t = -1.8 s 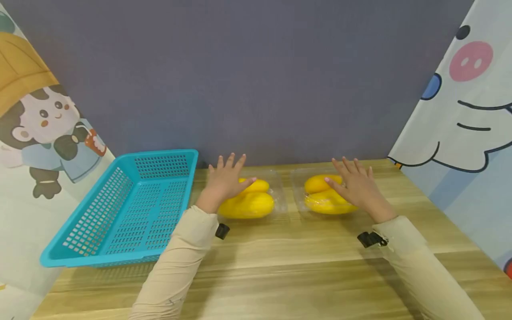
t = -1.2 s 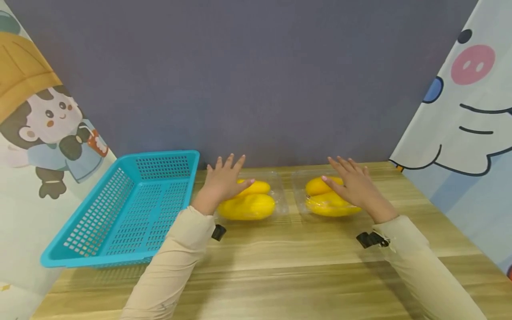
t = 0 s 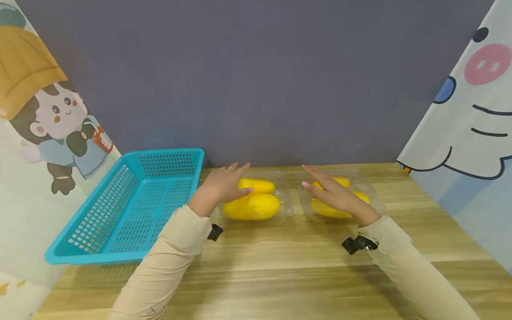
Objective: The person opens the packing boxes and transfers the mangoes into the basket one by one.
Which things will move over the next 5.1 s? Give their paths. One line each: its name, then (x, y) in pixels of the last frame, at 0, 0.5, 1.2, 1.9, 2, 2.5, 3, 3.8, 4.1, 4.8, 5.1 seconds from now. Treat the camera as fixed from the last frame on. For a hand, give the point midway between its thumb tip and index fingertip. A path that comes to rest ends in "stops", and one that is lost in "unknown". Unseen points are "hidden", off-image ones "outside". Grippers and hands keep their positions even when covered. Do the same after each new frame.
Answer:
left hand: (253, 178) (251, 182) (245, 188) (244, 198) (244, 199) (241, 200) (241, 202) (242, 199) stops
right hand: (306, 175) (297, 185) (288, 193) (284, 200) (285, 201) (287, 203) stops

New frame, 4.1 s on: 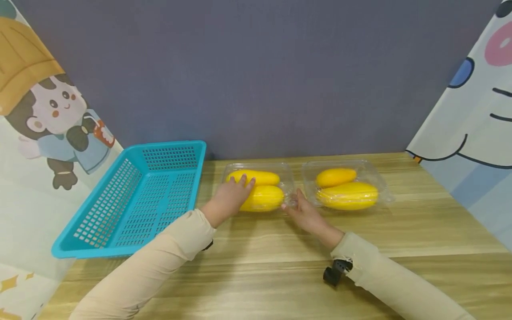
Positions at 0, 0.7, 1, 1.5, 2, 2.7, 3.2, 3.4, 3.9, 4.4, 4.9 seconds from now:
left hand: (247, 191) (246, 191) (246, 191) (248, 190) (250, 190) (249, 190) (248, 191) (248, 190) (248, 192) (271, 199) (285, 195)

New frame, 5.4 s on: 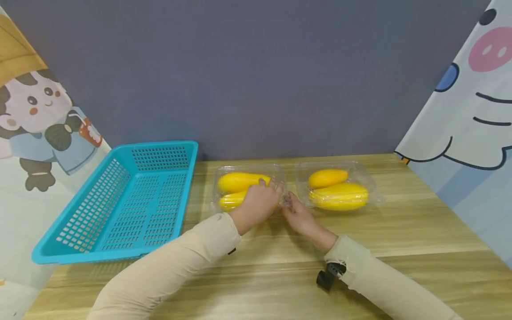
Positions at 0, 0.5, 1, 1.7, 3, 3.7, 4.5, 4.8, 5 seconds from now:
left hand: (283, 195) (282, 189) (281, 194) (280, 202) (275, 194) (274, 193) (273, 189) (272, 184) (268, 180)

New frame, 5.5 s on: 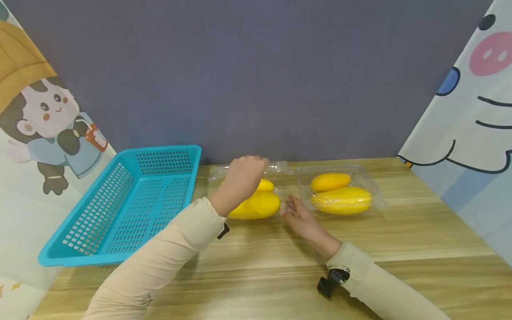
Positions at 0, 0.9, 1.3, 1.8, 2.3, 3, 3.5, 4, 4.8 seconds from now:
clear plastic clamshell box: (250, 189) (250, 182) (250, 180) (250, 178) (250, 177) (248, 174) stops
left hand: (260, 171) (254, 151) (261, 140) (261, 134) (259, 129) (255, 126) (257, 126) (250, 124) (242, 123)

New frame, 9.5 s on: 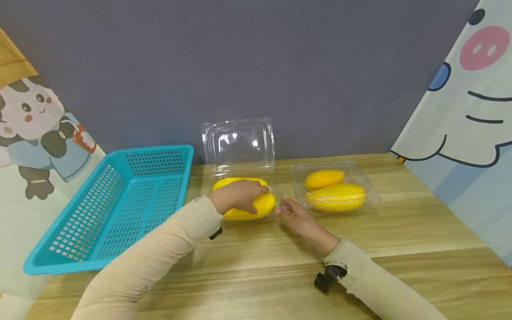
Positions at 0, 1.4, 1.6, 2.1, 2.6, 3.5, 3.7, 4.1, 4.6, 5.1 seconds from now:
large yellow mango: (246, 206) (248, 205) (248, 205) (248, 205) (248, 203) (245, 200) (245, 200) (242, 199) (242, 196) (239, 192)
left hand: (263, 204) (268, 203) (267, 204) (265, 204) (266, 201) (264, 197) (263, 197) (262, 194) (261, 189) (257, 184)

